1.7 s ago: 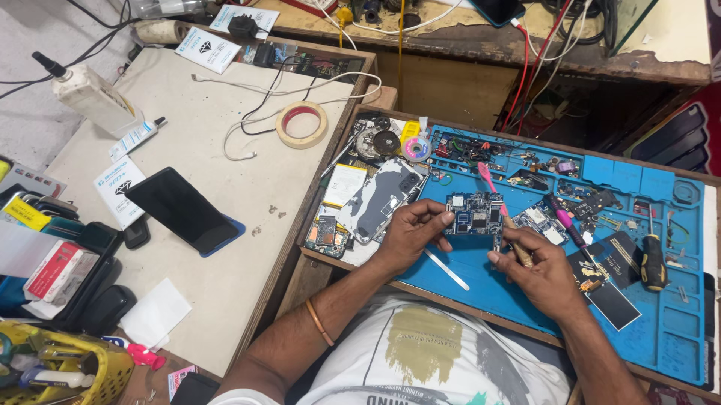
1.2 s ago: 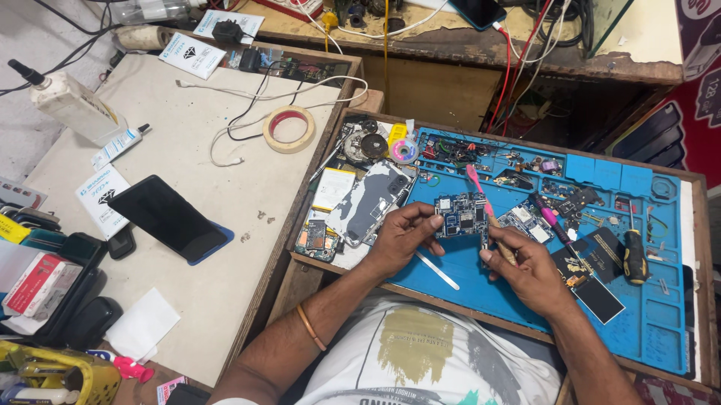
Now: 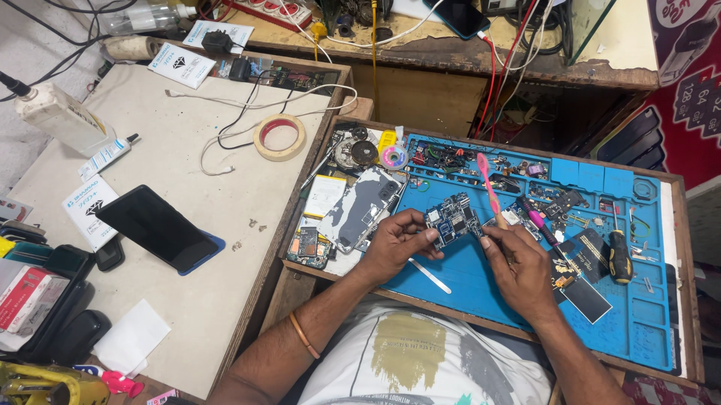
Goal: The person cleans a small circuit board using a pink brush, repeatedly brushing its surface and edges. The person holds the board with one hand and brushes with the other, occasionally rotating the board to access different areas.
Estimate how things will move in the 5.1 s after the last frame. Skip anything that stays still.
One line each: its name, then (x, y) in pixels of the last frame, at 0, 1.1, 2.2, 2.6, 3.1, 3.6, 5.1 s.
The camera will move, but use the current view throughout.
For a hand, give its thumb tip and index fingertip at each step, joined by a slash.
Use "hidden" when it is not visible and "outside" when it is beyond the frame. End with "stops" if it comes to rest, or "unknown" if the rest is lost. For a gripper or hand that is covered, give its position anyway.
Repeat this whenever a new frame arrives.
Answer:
pink toothbrush: (496, 205) (485, 209) (476, 218) (473, 223) (471, 224) (461, 229) (456, 235)
left hand: (431, 233)/(430, 233) (426, 224)/(427, 229) (422, 220)/(424, 228) (423, 219)/(428, 217) (422, 220)/(435, 217) (424, 220)/(433, 228) (424, 216)/(433, 228)
right hand: (485, 242)/(486, 227) (480, 246)/(482, 245) (470, 258)/(482, 261) (471, 258)/(478, 261) (471, 257)/(477, 259) (464, 263)/(477, 267) (466, 266)/(481, 272)

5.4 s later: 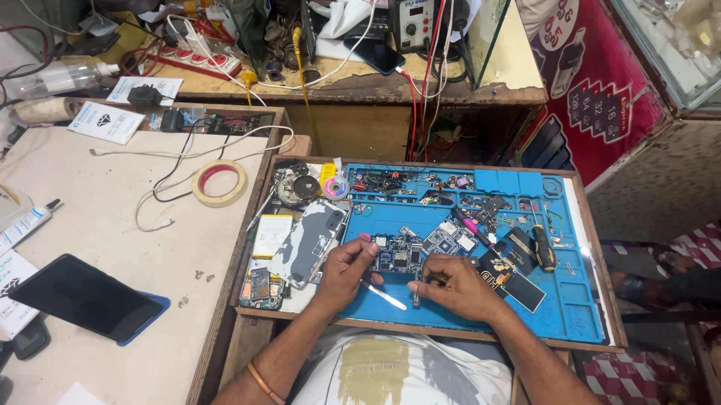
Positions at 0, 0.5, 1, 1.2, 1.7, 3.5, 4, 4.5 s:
small blue circuit board: (398, 253) (400, 257) (419, 274) (412, 267) (400, 253) (399, 275) (441, 307) (418, 284)
pink toothbrush: (401, 261) hidden hidden hidden (403, 242) stops
left hand: (373, 248)/(380, 261) (375, 247)/(380, 235) (402, 258)/(401, 252) (397, 258)/(395, 246) (375, 252)/(382, 232) (257, 35)/(241, 28) unknown
right hand: (411, 289)/(432, 292) (417, 290)/(437, 293) (436, 292)/(444, 283) (434, 290)/(439, 278) (430, 265)/(427, 260) (416, 286)/(426, 277) (450, 308)/(467, 305) (431, 303)/(444, 286)

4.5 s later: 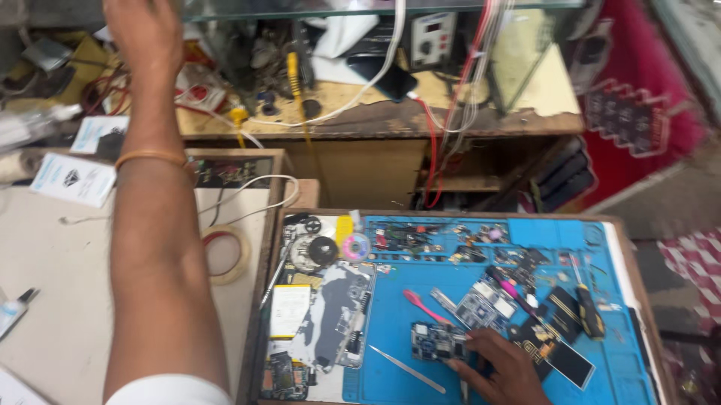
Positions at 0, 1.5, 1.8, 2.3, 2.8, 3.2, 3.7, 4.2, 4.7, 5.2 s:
small blue circuit board: (439, 342) (436, 344) (427, 350) (414, 335) (423, 330) (431, 322) (429, 321) (427, 318) (424, 308) (421, 305)
left hand: outside (440, 368)/(433, 321) (435, 375)/(430, 328) (428, 359)/(415, 316) (423, 356)/(416, 312) (414, 355)/(411, 304) (413, 352)/(411, 303) (410, 343)/(409, 307) (409, 336)/(402, 293) (404, 328)/(398, 291)
right hand: (455, 366)/(469, 346) (464, 371)/(456, 329) (495, 332)/(504, 285) (470, 345)/(473, 293) (452, 348)/(451, 312) (464, 338)/(455, 309) (470, 327)/(456, 305) (465, 329)/(456, 305) (470, 322)/(461, 303) (467, 326)/(460, 310)

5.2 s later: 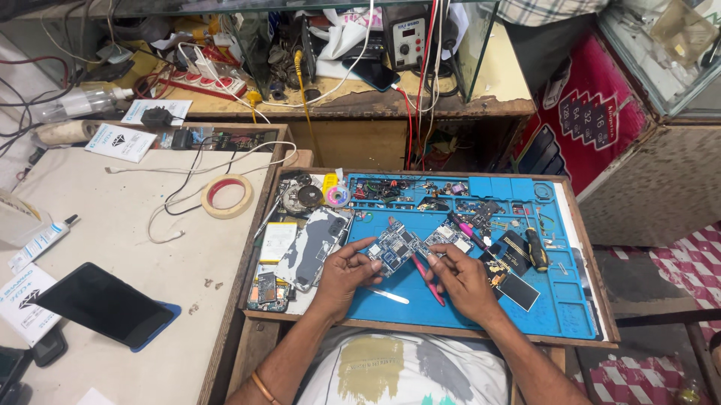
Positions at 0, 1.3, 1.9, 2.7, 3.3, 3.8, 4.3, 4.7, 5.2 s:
small blue circuit board: (393, 247) (395, 246) (394, 247) (397, 252) (382, 245) (382, 269) (388, 281) (392, 286) (386, 269)
pink toothbrush: (417, 262) (417, 262) (417, 262) (417, 262) (416, 266) (416, 253) (427, 236) (449, 221) (449, 225)
left hand: (378, 264)/(375, 240) (369, 251)/(373, 260) (375, 259)/(378, 245) (373, 258)/(381, 250) (354, 247)/(360, 243) (366, 249)/(374, 244) (379, 263)/(379, 253) (382, 270)/(381, 258) (373, 253)/(377, 243)
right hand: (432, 261)/(428, 252) (423, 270)/(427, 272) (419, 284)/(420, 241) (423, 286)/(422, 242) (415, 288)/(422, 262) (423, 275)/(429, 260) (443, 253)/(440, 239) (465, 238)/(459, 217) (455, 246)/(450, 231)

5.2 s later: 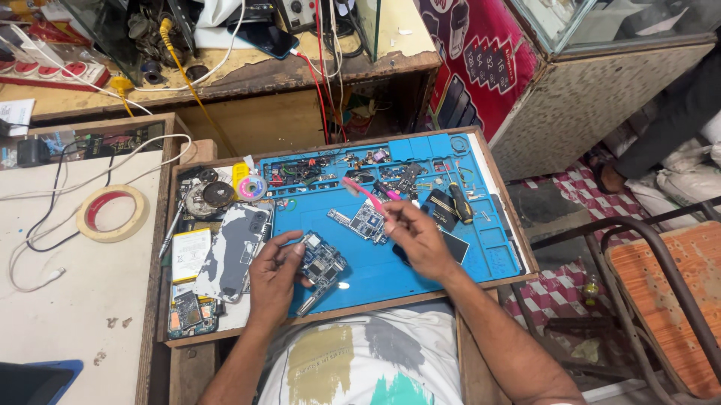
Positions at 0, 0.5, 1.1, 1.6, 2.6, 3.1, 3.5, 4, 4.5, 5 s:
small blue circuit board: (320, 262) (332, 285) (301, 259) (300, 259) (289, 261) (308, 261) (311, 258) (316, 265) stops
pink toothbrush: (376, 204) (352, 246) (362, 231) (336, 253) (335, 250) (408, 179) (340, 225) (338, 230) stops
left hand: (303, 249)/(305, 236) (324, 270)/(322, 244) (295, 257)/(290, 247) (301, 258)/(295, 252) (293, 260)/(289, 254) (302, 254)/(294, 239) (302, 255)/(296, 241) stops
right hand: (386, 225)/(378, 210) (345, 272)/(343, 258) (371, 247)/(364, 231) (357, 266)/(339, 247) (360, 260)/(346, 243) (413, 214)/(425, 175) (344, 257)/(333, 246) (339, 264)/(339, 258) stops

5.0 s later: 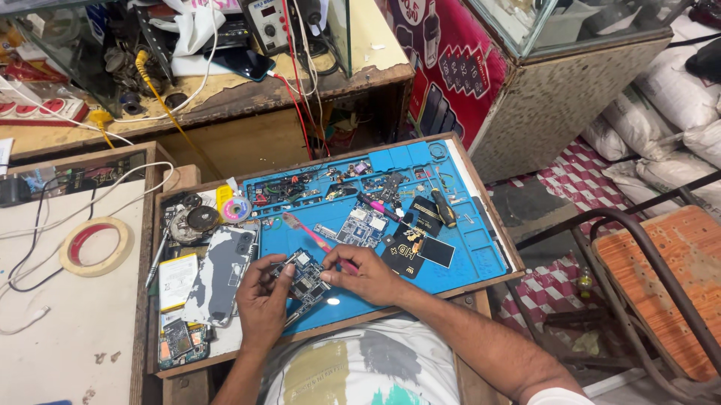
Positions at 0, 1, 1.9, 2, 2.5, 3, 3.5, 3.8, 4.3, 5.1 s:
small blue circuit board: (304, 278) (306, 271) (305, 259) (305, 260) (302, 261) (314, 259) (319, 261) (313, 256) (314, 255) (299, 249)
pink toothbrush: (322, 243) (326, 238) (327, 240) (327, 239) (325, 244) (338, 230) (339, 229) (339, 236) (337, 237) (332, 244)
left hand: (291, 270)/(286, 259) (296, 272)/(295, 261) (300, 277)/(281, 243) (300, 278)/(282, 243) (298, 275)/(280, 243) (279, 268)/(288, 257) (290, 275)/(299, 269) (284, 271)/(293, 268) (282, 270)/(294, 264) (270, 265)/(284, 263)
right hand: (325, 278)/(326, 273) (328, 270)/(330, 268) (325, 284)/(330, 267) (325, 282)/(331, 268) (326, 285)/(329, 271) (340, 256)/(338, 256) (346, 247)/(343, 254) (346, 249)/(337, 253) (339, 257)/(334, 259) (336, 270)/(331, 266)

